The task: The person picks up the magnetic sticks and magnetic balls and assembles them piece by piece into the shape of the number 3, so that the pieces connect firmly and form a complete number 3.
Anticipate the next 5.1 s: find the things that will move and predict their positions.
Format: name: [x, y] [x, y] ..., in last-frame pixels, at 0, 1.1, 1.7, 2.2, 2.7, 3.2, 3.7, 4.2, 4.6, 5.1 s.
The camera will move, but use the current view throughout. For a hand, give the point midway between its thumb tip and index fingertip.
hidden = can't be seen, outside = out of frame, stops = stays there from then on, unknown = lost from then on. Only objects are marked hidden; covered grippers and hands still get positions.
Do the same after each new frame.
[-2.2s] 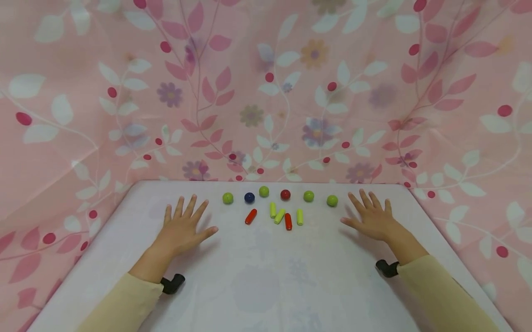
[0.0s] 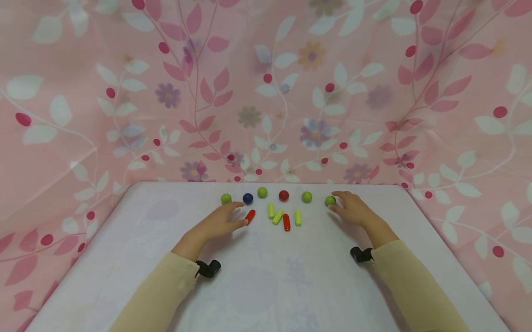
red magnetic stick: [250, 217] [251, 215] [249, 214] [249, 216] [248, 222] [250, 229] [258, 237] [268, 245] [273, 247] [278, 248]
green magnetic ball: [330, 201] [330, 201] [331, 201] [330, 205] [329, 210] [325, 219] [315, 231] [306, 241] [301, 245] [296, 247]
left hand: [244, 214] [250, 214] [251, 217] [248, 219] [247, 226] [250, 233] [258, 242] [266, 249] [272, 252] [276, 253]
right hand: [330, 201] [326, 200] [326, 201] [325, 205] [325, 212] [320, 221] [311, 234] [302, 245] [298, 249] [292, 252]

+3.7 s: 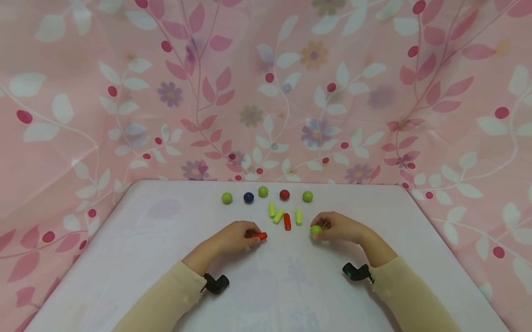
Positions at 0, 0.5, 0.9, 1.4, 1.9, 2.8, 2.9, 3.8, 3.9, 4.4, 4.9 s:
red magnetic stick: [259, 236] [269, 244] [274, 246] [279, 248] [282, 249] stops
green magnetic ball: [316, 231] [307, 240] [302, 244] [297, 247] stops
left hand: [259, 241] [267, 249] [273, 251] [277, 253] [280, 254] [279, 256] [279, 256] [267, 247] [263, 244] [247, 227] [234, 205]
right hand: [312, 234] [303, 244] [298, 248] [293, 252] [291, 252] stops

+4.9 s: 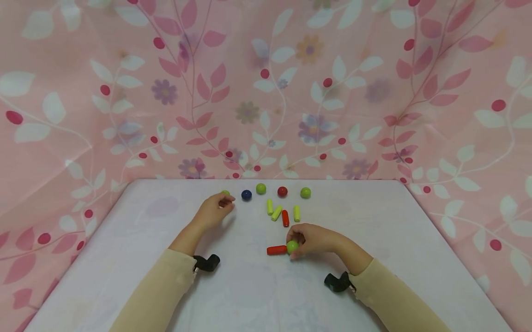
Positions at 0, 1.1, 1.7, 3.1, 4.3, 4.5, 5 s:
green magnetic ball: [225, 196] [224, 195] [225, 196] [233, 215] [244, 236] [247, 239] [252, 244]
left hand: [231, 203] [225, 192] [224, 195] [233, 215] [244, 238] [246, 241] [253, 246]

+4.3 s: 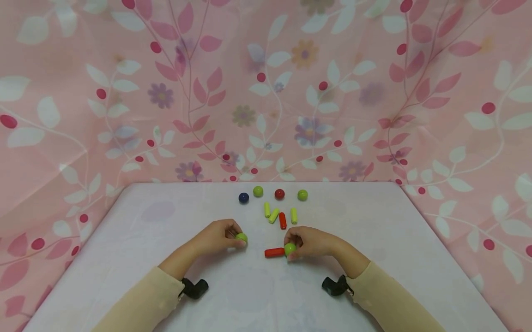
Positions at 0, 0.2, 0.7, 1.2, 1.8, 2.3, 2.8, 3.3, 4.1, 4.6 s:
green magnetic ball: [241, 239] [244, 242] [249, 246] [252, 249] [255, 250] stops
left hand: [241, 241] [243, 244] [250, 249] [253, 252] [255, 253] [255, 253] [257, 255] stops
right hand: [286, 255] [286, 254] [286, 254] [284, 253] [282, 254] [283, 254] [283, 255] [283, 255] [283, 256] [290, 242]

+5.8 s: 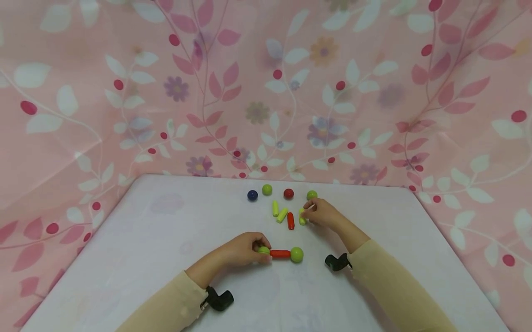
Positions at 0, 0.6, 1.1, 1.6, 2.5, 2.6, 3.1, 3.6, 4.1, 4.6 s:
yellow magnetic stick: [303, 218] [302, 218] [302, 220] [304, 223] [299, 233] [298, 234] [298, 236] stops
right hand: [302, 213] [300, 215] [300, 218] [301, 221] [296, 230] [296, 231] [295, 236] [294, 237] [295, 237] [298, 233]

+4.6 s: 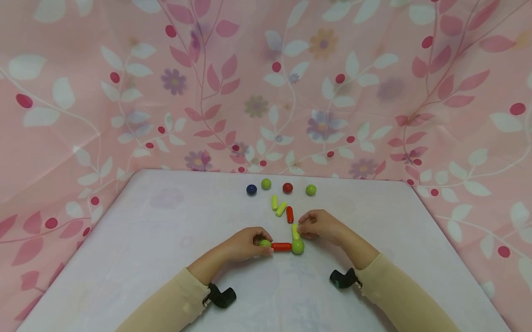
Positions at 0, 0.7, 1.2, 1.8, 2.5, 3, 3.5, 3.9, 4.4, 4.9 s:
green magnetic ball: [311, 190] [311, 190] [311, 190] [311, 190] [311, 190] [312, 190] [313, 193] [311, 199] [310, 207] [308, 211]
right hand: [297, 228] [310, 209] [313, 197] [316, 189] [310, 188] [308, 189] [310, 192] [308, 199] [306, 206] [305, 211]

